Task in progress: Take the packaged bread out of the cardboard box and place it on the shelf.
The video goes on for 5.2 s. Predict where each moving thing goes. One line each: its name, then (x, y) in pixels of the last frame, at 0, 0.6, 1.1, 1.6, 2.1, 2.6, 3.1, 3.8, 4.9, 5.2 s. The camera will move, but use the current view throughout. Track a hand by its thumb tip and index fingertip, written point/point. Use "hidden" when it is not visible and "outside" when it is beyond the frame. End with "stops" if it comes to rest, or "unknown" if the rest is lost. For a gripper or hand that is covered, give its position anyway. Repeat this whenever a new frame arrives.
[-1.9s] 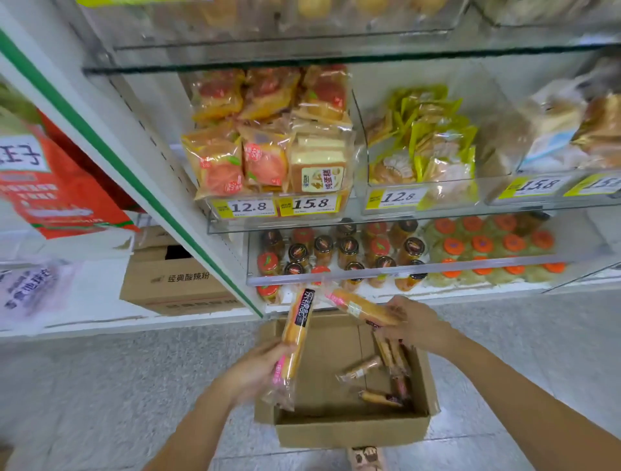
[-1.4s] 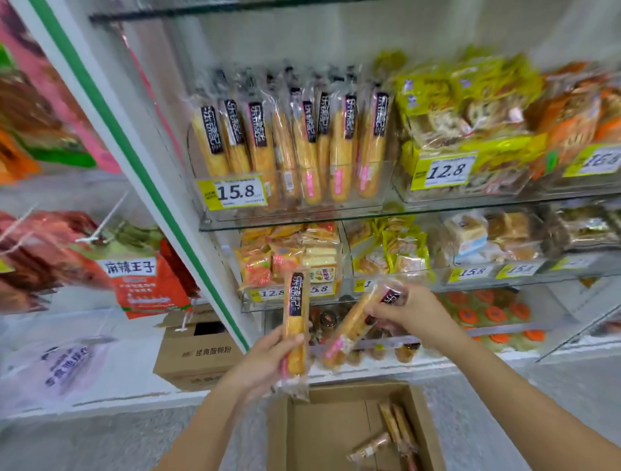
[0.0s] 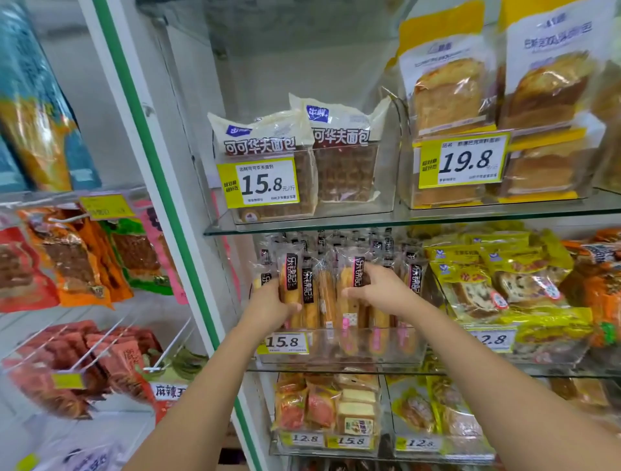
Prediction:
wrapped bread stick with black label: (290, 289) (296, 303) (316, 315) (316, 318) (315, 316) (317, 315) (322, 314) (330, 310) (333, 317) (333, 317)
wrapped bread stick with black label: (351, 301) (325, 309) (354, 308) stops
left hand: (302, 305)/(291, 285) (303, 291)/(278, 281) (319, 305)/(308, 282) (315, 311)/(308, 283) (313, 311)/(305, 285) (313, 310)/(308, 283) (317, 305)/(320, 277) (335, 284)/(324, 263) (343, 315)/(338, 278) (388, 467)/outside
right hand: (342, 289)/(354, 265) (319, 311)/(332, 297) (304, 252)/(314, 244) (327, 253)/(320, 251) (314, 267)/(322, 263) (323, 271)/(327, 268) (337, 265)/(326, 261) (349, 281)/(356, 262) (388, 265)/(385, 272) (401, 434)/(425, 466)

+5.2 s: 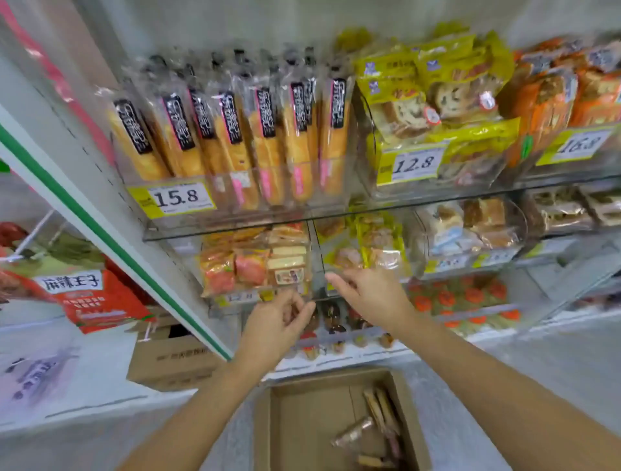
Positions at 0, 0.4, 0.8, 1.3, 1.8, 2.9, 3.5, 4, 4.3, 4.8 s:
wrapped bread stick with black label: (353, 432) (353, 432) (353, 432) (357, 437) (333, 423) (279, 335) (227, 107) (287, 125) (296, 141) (298, 168)
wrapped bread stick with black label: (375, 411) (375, 411) (375, 411) (373, 413) (367, 411) (364, 307) (354, 92) (339, 113) (328, 127) (326, 162)
left hand: (313, 303)/(303, 316) (336, 405)/(328, 408) (341, 436)/(336, 416) (353, 446)/(350, 435) (340, 410)/(340, 418) (280, 311)/(282, 313) (215, 101)/(189, 51) (289, 63)/(260, 51) (302, 75)/(276, 69) (307, 119)/(281, 105)
right hand: (326, 272)/(349, 296) (400, 408)/(398, 406) (378, 422)/(374, 396) (374, 438)/(370, 418) (370, 417)/(360, 414) (356, 323)/(362, 299) (341, 106)/(353, 48) (321, 86)/(337, 51) (319, 104)/(326, 94) (320, 144)/(339, 129)

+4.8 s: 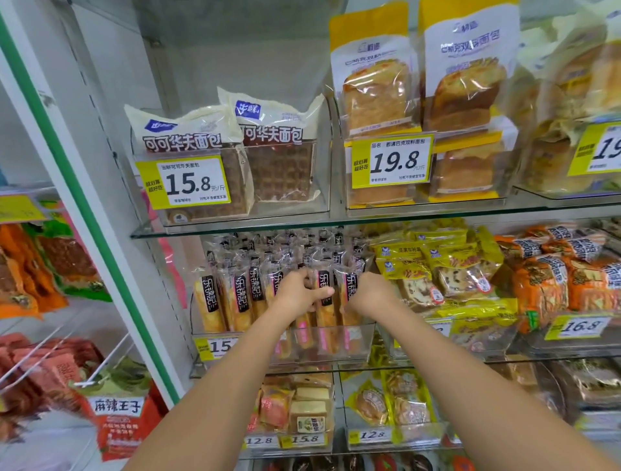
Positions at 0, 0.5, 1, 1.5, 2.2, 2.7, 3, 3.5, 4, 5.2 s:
wrapped bread stick with black label: (349, 309) (354, 305) (363, 299) stops
wrapped bread stick with black label: outside outside outside outside outside outside outside outside outside (316, 422)
wrapped bread stick with black label: hidden hidden hidden outside outside outside outside outside outside (414, 370)
left hand: (334, 290)/(315, 272) (340, 291)/(319, 303) (338, 340)/(333, 321) outside outside outside outside outside outside outside/(297, 453)
right hand: (343, 309)/(359, 295) (348, 295)/(355, 247) (366, 314)/(364, 295) outside outside outside outside outside outside (363, 375)/(382, 360)

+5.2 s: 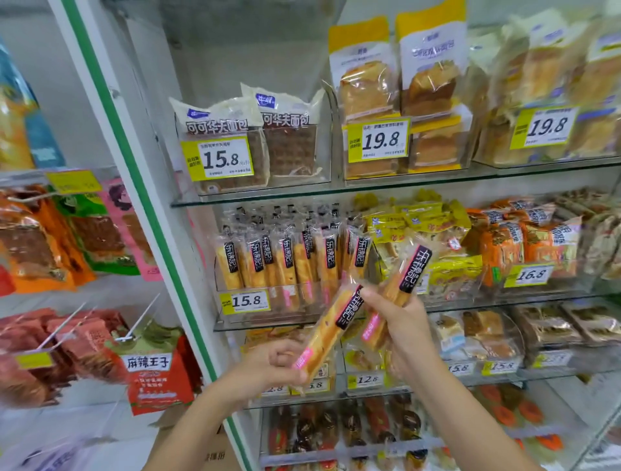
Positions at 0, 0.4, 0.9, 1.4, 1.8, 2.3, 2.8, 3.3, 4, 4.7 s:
wrapped bread stick with black label: (328, 330) (291, 276) (283, 254) (290, 255) (292, 271) (294, 269) (294, 269) hidden hidden hidden
wrapped bread stick with black label: (398, 291) (340, 261) (316, 253) (314, 265) (310, 268) (313, 264) (313, 264) hidden hidden hidden
left hand: (316, 381)/(314, 357) (307, 275)/(301, 274) (297, 243)/(283, 230) (303, 250)/(284, 235) (303, 273)/(279, 259) (295, 267)/(278, 271) (359, 422)/(348, 431) outside outside outside
right hand: (361, 294)/(374, 285) (323, 260)/(330, 246) (303, 248)/(317, 233) (302, 271)/(315, 271) (310, 273)/(314, 273) (319, 259)/(329, 272) (391, 400)/(400, 408) outside outside outside

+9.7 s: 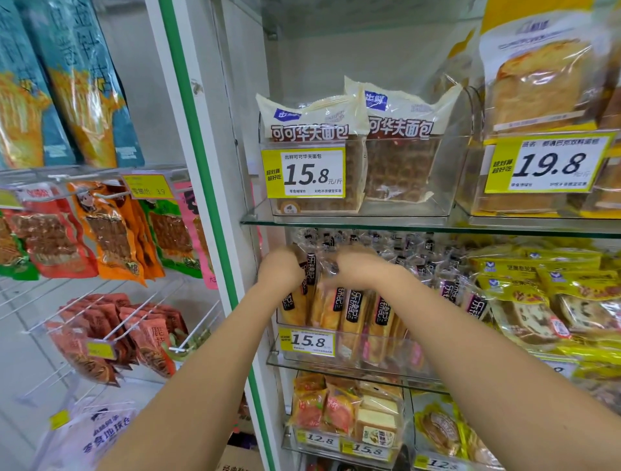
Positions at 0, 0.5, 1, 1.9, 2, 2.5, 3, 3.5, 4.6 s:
left hand: (290, 270)/(298, 258) (303, 278)/(311, 261) (309, 281)/(271, 244) (312, 285)/(294, 266) (312, 286)/(299, 263) (310, 276)/(263, 255) (339, 294)/(336, 262) (331, 297)/(337, 264) (388, 308)/(370, 276)
right hand: (318, 281)/(325, 257) (312, 247)/(301, 246) (297, 250)/(299, 251) (318, 243)/(318, 251) (308, 245)/(308, 247) (318, 231)/(320, 238) (341, 292)/(355, 265) (351, 297)/(353, 266) (397, 281)/(394, 244)

